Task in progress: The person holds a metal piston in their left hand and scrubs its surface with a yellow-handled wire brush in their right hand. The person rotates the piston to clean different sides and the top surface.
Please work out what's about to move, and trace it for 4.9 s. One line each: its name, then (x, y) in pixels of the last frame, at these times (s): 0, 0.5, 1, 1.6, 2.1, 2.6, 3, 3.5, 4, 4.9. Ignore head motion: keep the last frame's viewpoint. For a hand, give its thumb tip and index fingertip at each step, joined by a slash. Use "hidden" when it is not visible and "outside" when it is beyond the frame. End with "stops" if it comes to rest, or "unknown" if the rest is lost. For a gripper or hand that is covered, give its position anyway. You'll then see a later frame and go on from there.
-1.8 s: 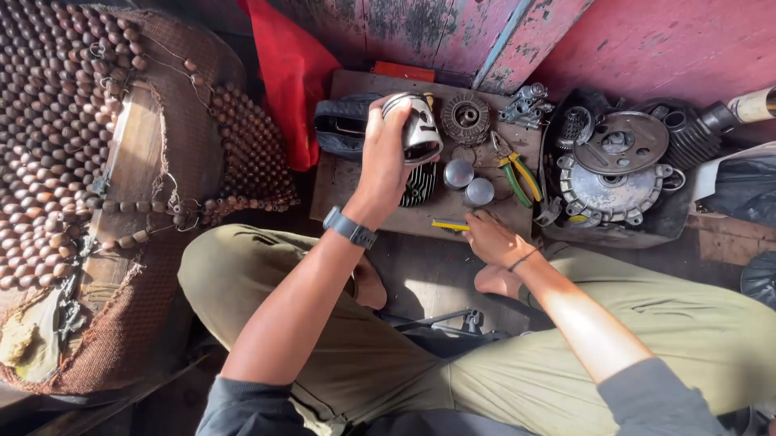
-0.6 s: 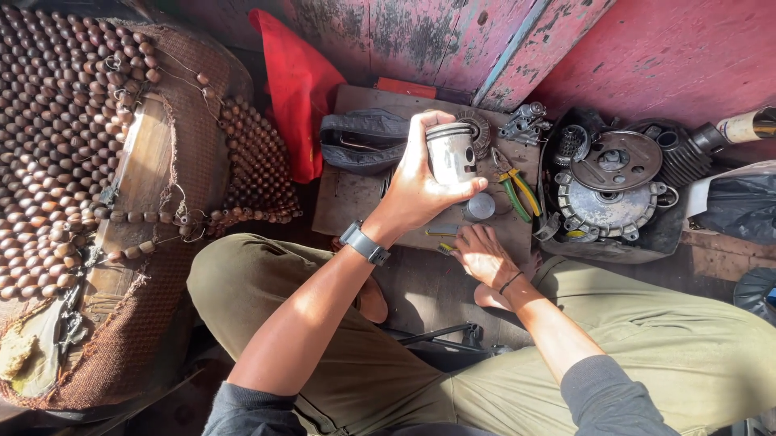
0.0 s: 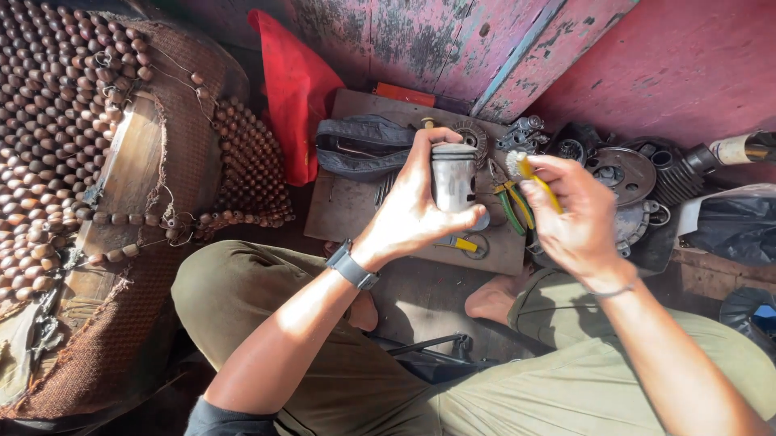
metal piston: (453, 177) (471, 185) (473, 193) (476, 199) (477, 199) (475, 199) (477, 204) (477, 202) (478, 199) (472, 193)
yellow-handled wire brush: (542, 190) (544, 202) (550, 218) (548, 212) (548, 232) (552, 240) (553, 240) (558, 228) (562, 219) (556, 227)
left hand: (477, 210)/(456, 139) (483, 220)/(473, 152) (491, 229)/(481, 162) (493, 233)/(487, 168) (488, 234)/(486, 171) (489, 234)/(487, 172) (484, 243)/(490, 174) (492, 242)/(493, 171) (493, 236)/(490, 170) (485, 228)/(482, 163)
right hand: (528, 181)/(530, 157) (514, 203)/(511, 189) (517, 224)/(512, 206) (522, 216)/(519, 203) (515, 240)/(510, 223) (515, 250)/(511, 235) (516, 250)/(512, 232) (530, 236)/(526, 218) (534, 223)/(537, 208) (545, 250)/(510, 204)

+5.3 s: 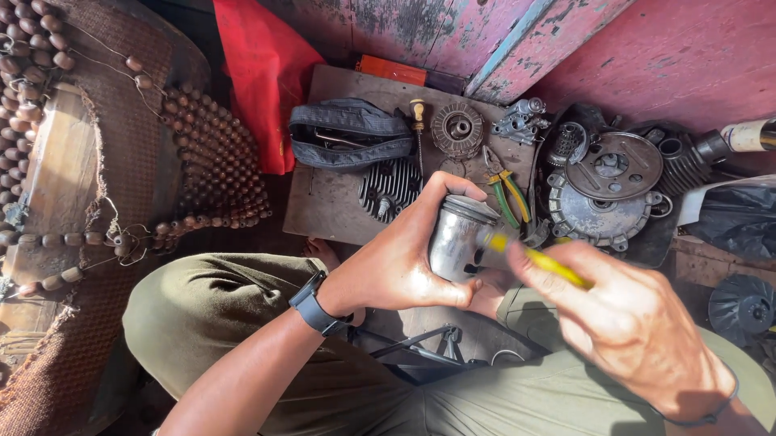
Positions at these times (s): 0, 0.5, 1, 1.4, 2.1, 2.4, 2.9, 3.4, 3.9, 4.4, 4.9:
yellow-handled wire brush: (561, 271) (554, 286) (562, 269) (559, 266) (558, 270) (548, 285) (541, 304) (545, 287) (564, 269) (555, 286) (566, 274)
left hand: (474, 288)/(479, 204) (473, 289)/(481, 207) (474, 288)/(485, 205) (474, 289)/(486, 206) (484, 288)/(486, 206) (489, 283)/(485, 196) (491, 293)/(489, 205) (482, 280)/(487, 204) (481, 287)/(490, 206) (474, 286)/(488, 205) (480, 276)/(480, 189)
right hand: (569, 294)/(512, 252) (569, 318)/(503, 270) (573, 302)/(514, 250) (573, 305)/(502, 255) (574, 304)/(508, 247) (569, 316)/(497, 267) (561, 334)/(483, 290) (557, 315)/(491, 274) (575, 301)/(511, 249) (558, 310)/(499, 266) (581, 305)/(518, 256)

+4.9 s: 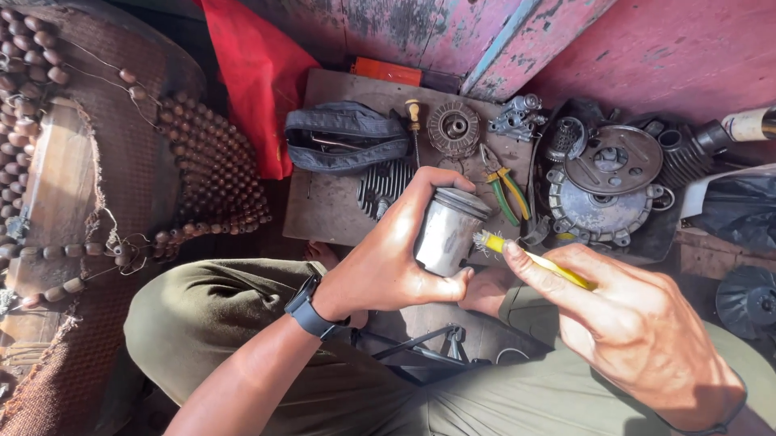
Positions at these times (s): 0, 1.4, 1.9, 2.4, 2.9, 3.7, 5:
metal piston: (450, 231) (463, 245) (465, 246) (461, 245) (457, 241) (458, 244) (463, 248)
yellow-handled wire brush: (559, 271) (554, 277) (546, 297) (569, 278) (566, 282) (571, 274) (565, 282)
left hand: (471, 276)/(469, 189) (483, 288)/(482, 205) (479, 293)/(485, 207) (482, 296)/(481, 204) (473, 290)/(479, 202) (480, 294)/(478, 205) (476, 296)/(486, 209)
right hand: (576, 301)/(509, 254) (559, 303)/(505, 262) (550, 314)/(493, 288) (572, 297)/(515, 262) (566, 306)/(515, 266) (578, 293)/(520, 254) (567, 298)/(510, 260)

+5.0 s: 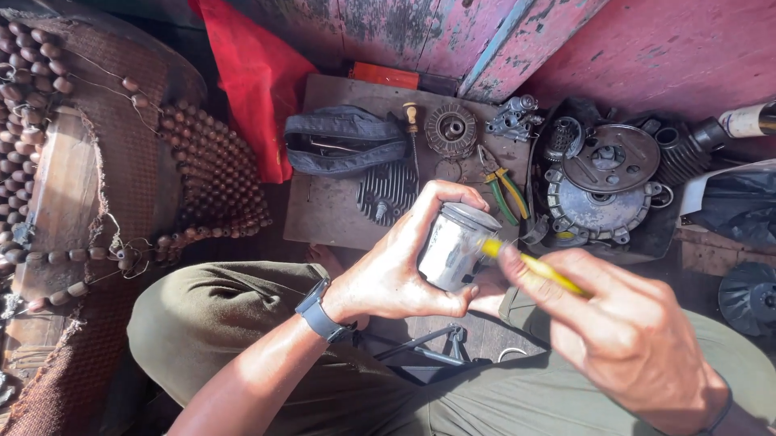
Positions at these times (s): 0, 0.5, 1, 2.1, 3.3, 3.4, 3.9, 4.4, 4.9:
yellow-handled wire brush: (558, 277) (544, 301) (547, 287) (558, 271) (560, 273) (549, 287) (545, 289) (555, 271) (546, 273)
right hand: (561, 294)/(503, 257) (551, 315)/(487, 291) (551, 307)/(493, 272) (565, 288)/(506, 251) (558, 292)/(510, 257) (547, 307)/(500, 277) (556, 316)/(495, 277) (568, 300)/(503, 253) (559, 304)/(496, 261)

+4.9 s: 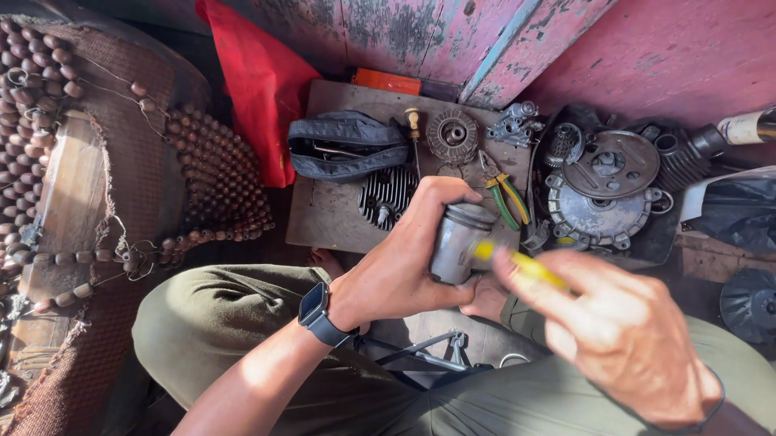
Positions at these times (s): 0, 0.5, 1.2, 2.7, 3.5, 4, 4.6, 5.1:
metal piston: (461, 243) (460, 245) (460, 234) (460, 254) (468, 259) (466, 259) (456, 250) (462, 254)
yellow-handled wire brush: (547, 275) (541, 299) (563, 236) (562, 273) (558, 276) (546, 289) (563, 276) (570, 273)
left hand: (474, 287)/(476, 202) (472, 298)/(474, 204) (475, 267)/(467, 185) (480, 301)/(480, 215) (488, 293)/(490, 222) (492, 303)/(488, 223) (474, 289)/(477, 212) (476, 296)/(480, 215)
right hand: (560, 307)/(498, 263) (548, 317)/(489, 291) (575, 250)/(546, 224) (577, 286)/(510, 257) (577, 301)/(507, 259) (563, 308)/(490, 277) (579, 304)/(514, 266) (588, 297)/(518, 266)

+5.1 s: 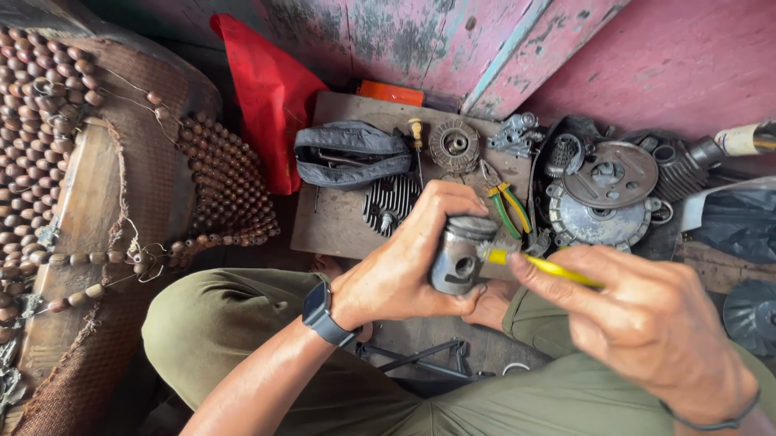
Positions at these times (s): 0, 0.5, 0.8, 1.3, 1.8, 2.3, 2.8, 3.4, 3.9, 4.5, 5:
metal piston: (462, 254) (466, 251) (467, 246) (455, 217) (474, 248) (487, 264) (489, 269) (491, 272) stops
yellow-handled wire brush: (566, 274) (568, 265) (556, 270) (633, 246) (615, 321) (635, 302) (625, 315) (625, 316) (626, 324) (636, 317) (628, 327)
left hand: (475, 295)/(479, 216) (494, 286)/(479, 207) (497, 276)/(478, 205) (472, 227)/(448, 178) (438, 204)/(460, 209) (475, 217)/(493, 220) (480, 217)/(497, 227) (486, 221)/(504, 231) (490, 221)/(506, 234) (485, 219)/(505, 232) (490, 222)/(511, 235)
right hand: (585, 297)/(517, 267) (581, 283)/(513, 258) (578, 293)/(505, 263) (657, 251)/(638, 198) (579, 289)/(602, 301) (596, 272)/(624, 295) (578, 294)/(599, 311) (580, 298)/(600, 311) (577, 303)/(599, 321) (590, 300)/(610, 318) (577, 308)/(599, 326)

